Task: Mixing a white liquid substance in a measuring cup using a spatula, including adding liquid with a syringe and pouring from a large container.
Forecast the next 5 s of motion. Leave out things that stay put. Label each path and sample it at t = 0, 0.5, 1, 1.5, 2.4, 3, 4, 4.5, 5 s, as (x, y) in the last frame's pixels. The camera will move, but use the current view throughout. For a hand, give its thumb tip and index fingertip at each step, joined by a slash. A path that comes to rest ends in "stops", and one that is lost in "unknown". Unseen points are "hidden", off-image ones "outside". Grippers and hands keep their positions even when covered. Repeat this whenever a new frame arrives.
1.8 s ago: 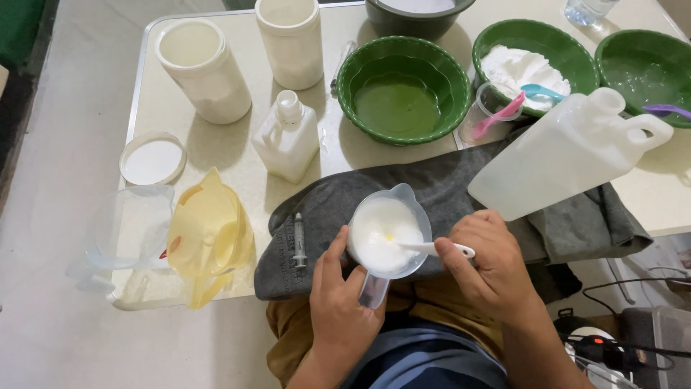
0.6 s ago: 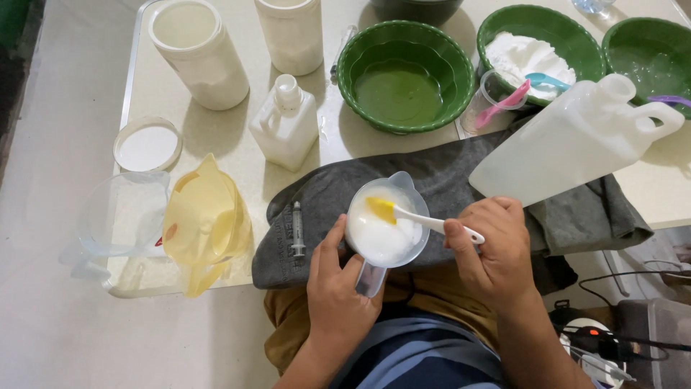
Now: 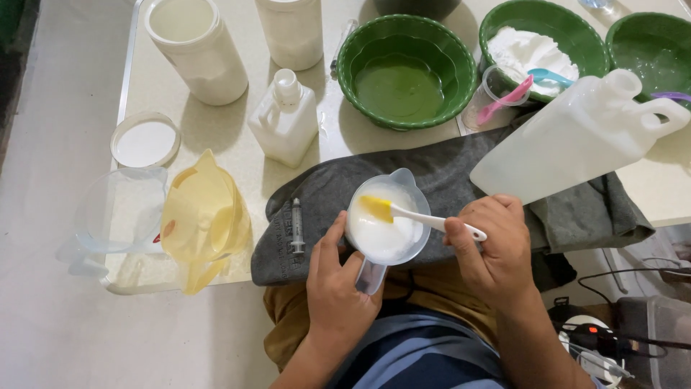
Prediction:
clear measuring cup of white mixture: (388, 218) (400, 217) (395, 214) (393, 211) (391, 209) (391, 210) (390, 208) (382, 200) (382, 200)
yellow spatula with white handle: (423, 219) (436, 234) (432, 211) (432, 223) (438, 213) (425, 226) (414, 246) (414, 214) (407, 204)
left hand: (383, 257)/(367, 259) (388, 252)/(370, 267) (387, 250)/(372, 259) (384, 249)/(371, 254) (384, 249)/(369, 258) (385, 249)/(369, 254) (389, 251)/(370, 255) (404, 270)/(351, 247) unknown
right hand: (452, 222)/(446, 247) (455, 229)/(451, 255) (457, 218)/(458, 236) (471, 216)/(462, 249) (465, 228)/(469, 239) (432, 229)/(446, 241) (424, 249)/(433, 257) (425, 216)/(441, 229) (418, 208)/(434, 221)

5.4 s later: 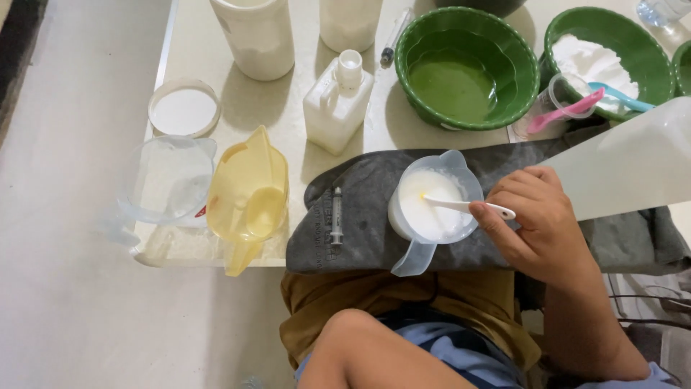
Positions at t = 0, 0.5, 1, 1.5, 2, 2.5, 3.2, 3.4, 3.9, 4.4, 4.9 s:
clear measuring cup of white mixture: (434, 199) (434, 199) (434, 199) (434, 199) (436, 198) (437, 216) (439, 223) (440, 223) (429, 216) (431, 217) (437, 221)
yellow spatula with white handle: (462, 205) (464, 201) (465, 201) (469, 199) (475, 214) (488, 216) (489, 222) (489, 240) (541, 230) (490, 223) (488, 234)
left hand: outside (611, 290)/(614, 286) outside (467, 262)/(424, 250) (444, 244)/(414, 258) (433, 254)/(407, 267) (434, 261)/(408, 273) (437, 261)/(408, 273) (429, 257)/(401, 264) (430, 256)/(399, 273) (435, 257)/(406, 269)
right hand: (476, 207)/(483, 219) (478, 201)/(484, 218) (476, 199)/(484, 216) (482, 197)/(487, 206) (496, 207)/(491, 224) (510, 218)/(511, 229) (514, 221)/(513, 240) (517, 228)/(506, 261) (616, 244)/(576, 257) (514, 225)/(510, 241) (519, 228)/(505, 252)

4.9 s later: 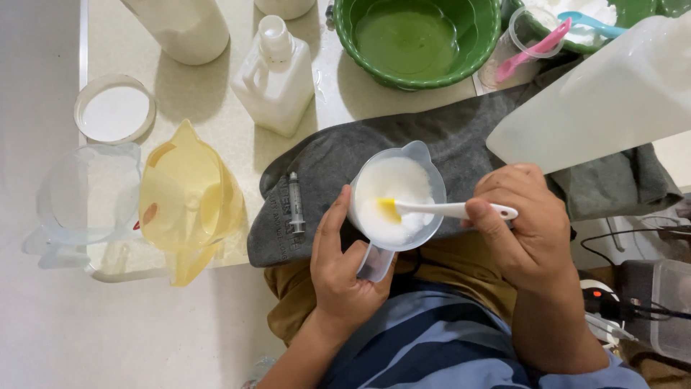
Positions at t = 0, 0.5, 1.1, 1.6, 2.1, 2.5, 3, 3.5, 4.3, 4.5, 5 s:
yellow spatula with white handle: (445, 210) (443, 204) (444, 210) (448, 213) (442, 204) (446, 211) (449, 218) (448, 214) (428, 190) (433, 200) (434, 194)
right hand: (475, 199)/(466, 225) (479, 196)/(470, 223) (465, 198)/(464, 231) (472, 196)/(467, 233) (478, 190)/(468, 224) (467, 198)/(467, 232) (471, 200)/(473, 236) (473, 197)/(469, 232) (459, 177)/(458, 212) (462, 181)/(462, 221) (470, 176)/(464, 216)

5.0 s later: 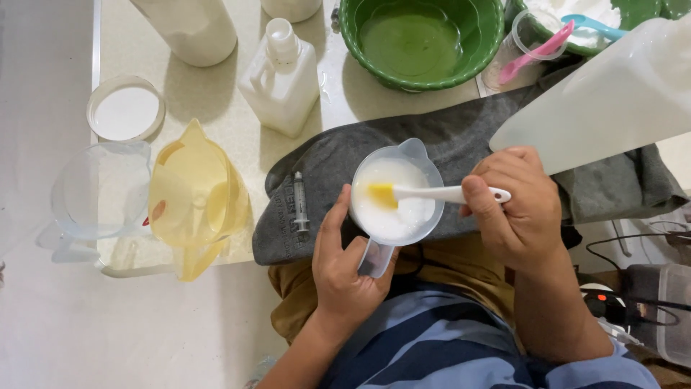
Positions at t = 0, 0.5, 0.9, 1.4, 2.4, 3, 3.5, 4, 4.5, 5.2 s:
yellow spatula with white handle: (437, 193) (436, 195) (442, 211) (443, 205) (500, 206) (489, 200) (434, 232) (429, 236) (432, 235) (430, 219)
right hand: (472, 176)/(467, 215) (472, 180)/(467, 219) (464, 189)/(470, 227) (475, 190)/(474, 228) (578, 222)/(549, 235) (541, 214)/(525, 222) (450, 236)/(459, 238) (437, 242)/(449, 244) (445, 236)/(453, 240) (442, 221)/(460, 230)

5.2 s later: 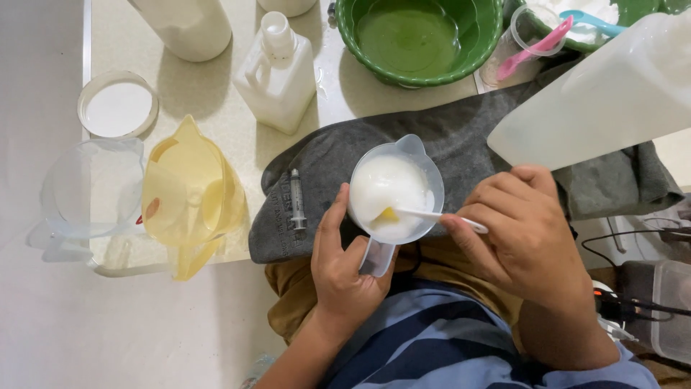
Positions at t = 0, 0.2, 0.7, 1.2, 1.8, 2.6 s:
yellow spatula with white handle: (429, 216) (432, 201) (431, 202) (442, 199) (495, 190) (552, 173)
right hand: (441, 219)/(459, 227) (438, 212)/(454, 217) (434, 212)/(450, 213) (460, 210)/(471, 219) (574, 185)/(536, 209) (690, 214)/(612, 207)

